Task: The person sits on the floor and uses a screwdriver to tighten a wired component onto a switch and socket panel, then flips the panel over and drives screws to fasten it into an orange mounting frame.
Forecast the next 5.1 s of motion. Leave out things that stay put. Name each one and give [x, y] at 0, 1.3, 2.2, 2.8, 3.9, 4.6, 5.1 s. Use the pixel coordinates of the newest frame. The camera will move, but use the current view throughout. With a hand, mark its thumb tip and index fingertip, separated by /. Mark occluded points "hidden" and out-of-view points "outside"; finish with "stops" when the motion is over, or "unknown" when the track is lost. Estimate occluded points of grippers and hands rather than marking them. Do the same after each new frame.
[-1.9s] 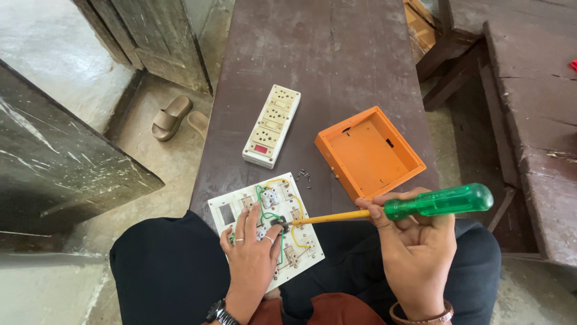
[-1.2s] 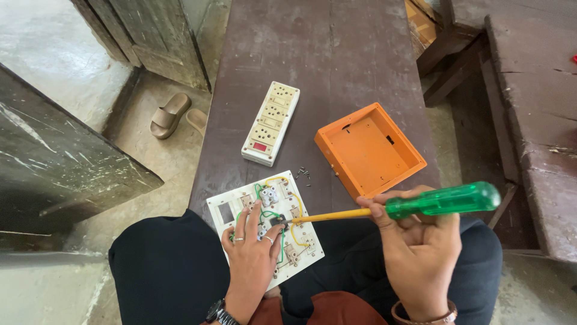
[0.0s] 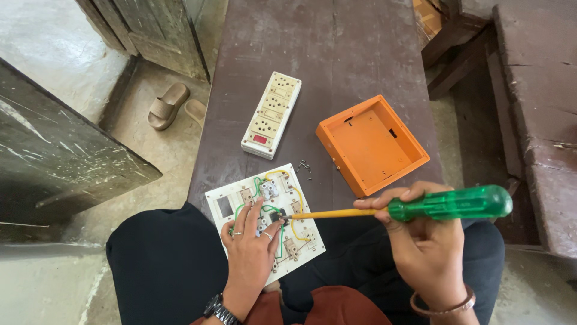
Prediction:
green-handled screwdriver with yellow shaft: [395, 209] [395, 200] [393, 201] [393, 199] [360, 202] [352, 196] [341, 200]
left hand: [279, 233]/[278, 223] [276, 233]/[273, 219] [275, 233]/[272, 220] [275, 232]/[272, 220] [274, 239]/[271, 223] stops
right hand: [383, 212]/[403, 194] [383, 204]/[409, 184] [382, 202]/[406, 185] [383, 202]/[410, 185] [374, 214]/[366, 189] [366, 204]/[372, 174] [361, 209]/[356, 182]

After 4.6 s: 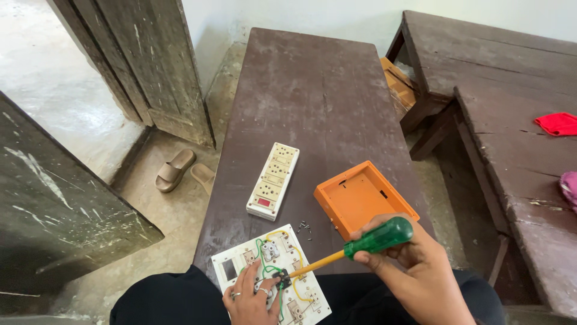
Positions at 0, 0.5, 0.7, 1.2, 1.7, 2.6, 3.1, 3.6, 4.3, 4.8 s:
green-handled screwdriver with yellow shaft: [351, 250] [342, 254] [340, 245] [334, 245] [326, 246] [327, 242] [331, 254] [332, 248] [330, 248] [334, 251]
right hand: [363, 257]/[366, 231] [359, 261]/[353, 237] [337, 254]/[347, 217] [327, 250]/[340, 219] [329, 253]/[338, 221] [333, 256]/[337, 233] [339, 270]/[331, 245] [343, 262]/[335, 229] [333, 265]/[337, 221] [337, 263]/[338, 242]

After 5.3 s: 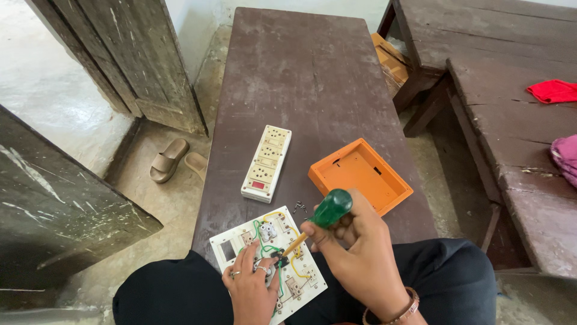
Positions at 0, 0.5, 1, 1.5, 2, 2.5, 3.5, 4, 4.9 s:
green-handled screwdriver with yellow shaft: [316, 223] [331, 229] [332, 230] [344, 224] [343, 218] [355, 243] [337, 252] [308, 220] [356, 227]
right hand: [308, 230]/[322, 216] [343, 235]/[337, 212] [340, 229]/[343, 213] [355, 224]/[347, 201] [348, 217]/[360, 187] [352, 251]/[358, 226] [318, 248]/[325, 246] [292, 226]/[298, 225] [356, 226]/[349, 215]

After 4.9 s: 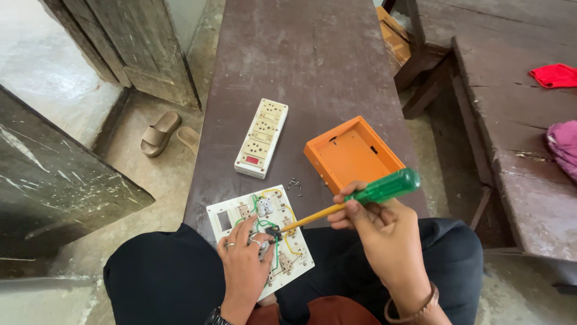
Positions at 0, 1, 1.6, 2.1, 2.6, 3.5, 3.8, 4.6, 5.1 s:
white switch and socket panel: [261, 239] [267, 240] [264, 239] [259, 232] [281, 229] [277, 226] [275, 222] [277, 204] [390, 254]
green-handled screwdriver with yellow shaft: [352, 202] [441, 208] [423, 210] [419, 213] [414, 219] [420, 220] [409, 216] [401, 214] [455, 227]
left hand: [272, 248]/[269, 241] [244, 229]/[215, 221] [214, 232]/[228, 232] [205, 222]/[218, 224] [232, 192]/[243, 196] [236, 194]/[249, 185] [236, 193]/[249, 186] [276, 187]/[304, 206] [409, 195]/[433, 217]
right hand: [352, 201]/[345, 191] [450, 204]/[443, 193] [463, 207]/[453, 201] [464, 213]/[452, 205] [450, 209]/[439, 201] [453, 209]/[443, 207] [444, 205]/[432, 200] [432, 203]/[419, 196] [472, 217]/[460, 212]

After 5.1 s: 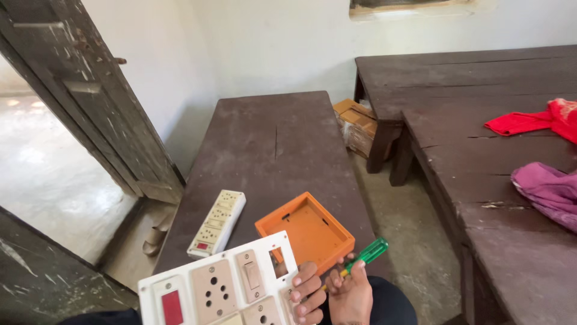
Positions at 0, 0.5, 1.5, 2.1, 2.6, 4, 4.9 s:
white switch and socket panel: [225, 296] [175, 265] [179, 197] [180, 239] [257, 225] [277, 214] [275, 223]
green-handled screwdriver with yellow shaft: [347, 270] [325, 264] [265, 184] [276, 230] [345, 203] [321, 213] [321, 233]
orange mounting box: [306, 233] [306, 233] [306, 233] [306, 233] [306, 233] [306, 233] [279, 231]
left hand: [252, 239]/[272, 257] [139, 243]/[138, 256] [195, 178]/[198, 175] [235, 215]/[232, 214] [245, 233]/[235, 233] [255, 239]/[255, 234] [250, 239]/[246, 233]
right hand: [362, 257]/[350, 254] [353, 245]/[340, 245] [232, 164]/[240, 166] [240, 223]/[241, 231] [320, 224]/[312, 213] [300, 209]/[308, 213] [317, 235]/[316, 231]

